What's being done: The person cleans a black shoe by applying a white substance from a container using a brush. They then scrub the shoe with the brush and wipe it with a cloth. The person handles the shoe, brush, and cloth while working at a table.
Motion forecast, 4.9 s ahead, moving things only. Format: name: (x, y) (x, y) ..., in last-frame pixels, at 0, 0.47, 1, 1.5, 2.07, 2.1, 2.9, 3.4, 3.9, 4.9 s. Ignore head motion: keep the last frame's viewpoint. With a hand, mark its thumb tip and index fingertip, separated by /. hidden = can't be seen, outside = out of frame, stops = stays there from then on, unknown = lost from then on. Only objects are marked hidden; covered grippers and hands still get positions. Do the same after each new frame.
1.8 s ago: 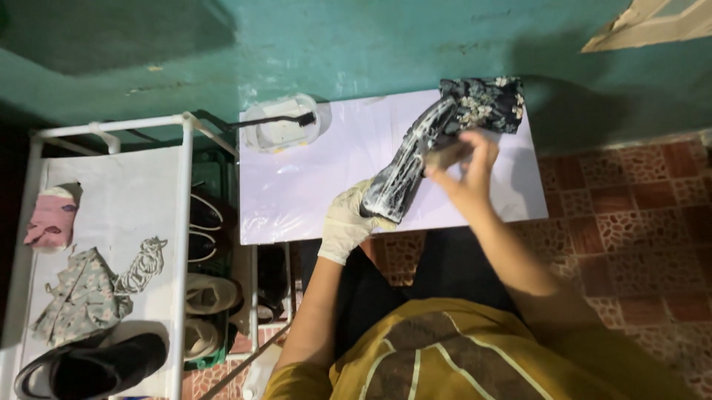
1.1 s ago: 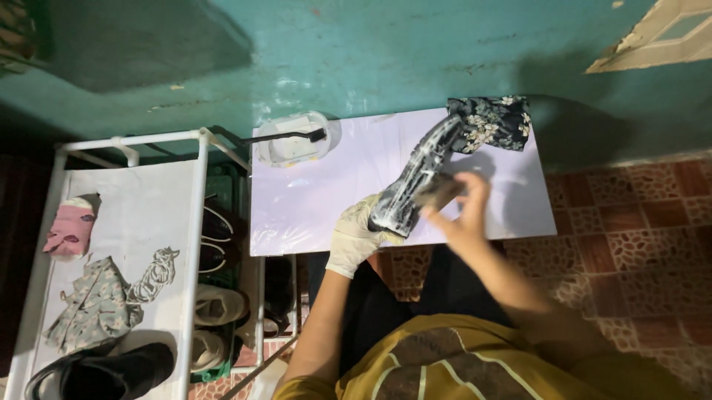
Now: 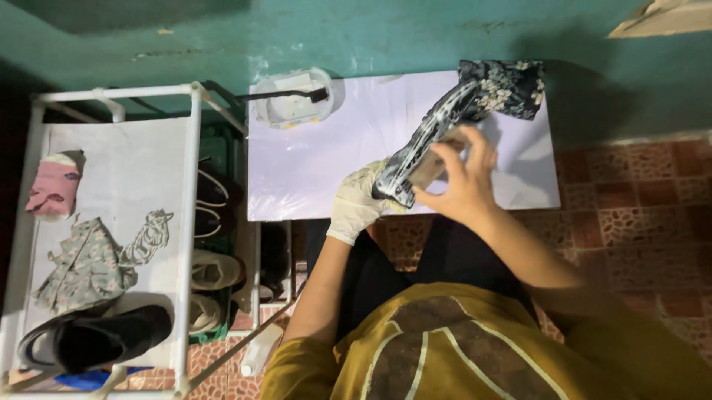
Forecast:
black shoe with white foam: (426, 140) (432, 135) (421, 147) (436, 127) (433, 139) (433, 139) (430, 138) (424, 148) (428, 147) (426, 154)
wooden scrub brush: (434, 163) (405, 181) (415, 151) (398, 159) (395, 187) (400, 182) (408, 177) (440, 148) (476, 97) (462, 96)
left hand: (405, 208)/(392, 161) (399, 199)/(388, 167) (399, 206)/(391, 165) (407, 204)/(394, 170) (400, 204)/(385, 174) (401, 206)/(387, 170) (401, 201)/(390, 165) stops
right hand: (413, 187)/(428, 152) (390, 204)/(391, 162) (396, 184)/(403, 129) (384, 193)/(384, 141) (385, 218)/(373, 172) (390, 209)/(382, 163) (394, 202)/(393, 152) (414, 176)/(425, 126) (449, 128)/(482, 78) (435, 118)/(459, 91)

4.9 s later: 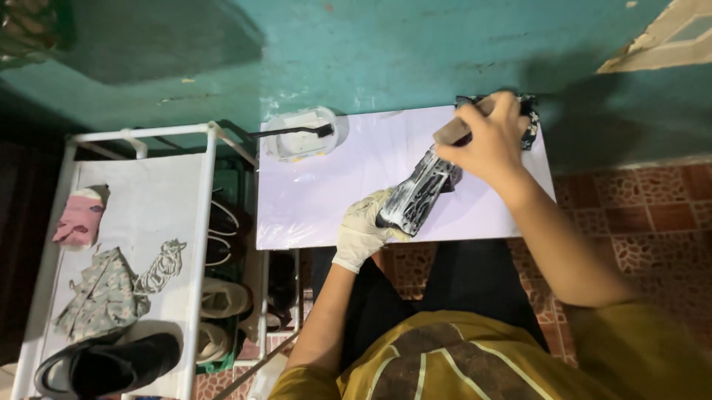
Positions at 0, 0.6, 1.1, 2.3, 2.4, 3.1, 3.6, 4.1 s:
wooden scrub brush: (458, 128) (458, 130) (468, 128) (430, 196) (421, 208) (426, 212) (428, 219) (431, 186)
right hand: (433, 148)/(455, 123) (436, 155)/(452, 126) (450, 144)/(463, 117) (414, 218)/(418, 189) (410, 231)/(411, 198) (409, 236)/(419, 200) (413, 246)/(419, 212) (411, 211)/(418, 172)

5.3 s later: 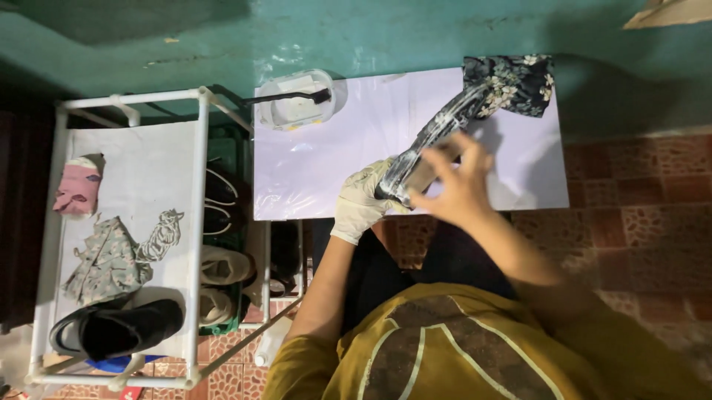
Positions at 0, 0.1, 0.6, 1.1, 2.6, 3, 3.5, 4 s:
wooden scrub brush: (431, 169) (430, 168) (410, 196) (429, 180) (423, 154) (418, 159) (396, 172) (438, 152)
right hand: (405, 194)/(417, 155) (407, 189)/(424, 150) (394, 216)/(400, 183) (410, 209)/(420, 170) (400, 184)/(415, 148) (399, 188)/(412, 152) (384, 196)/(394, 164) (416, 182)/(431, 150)

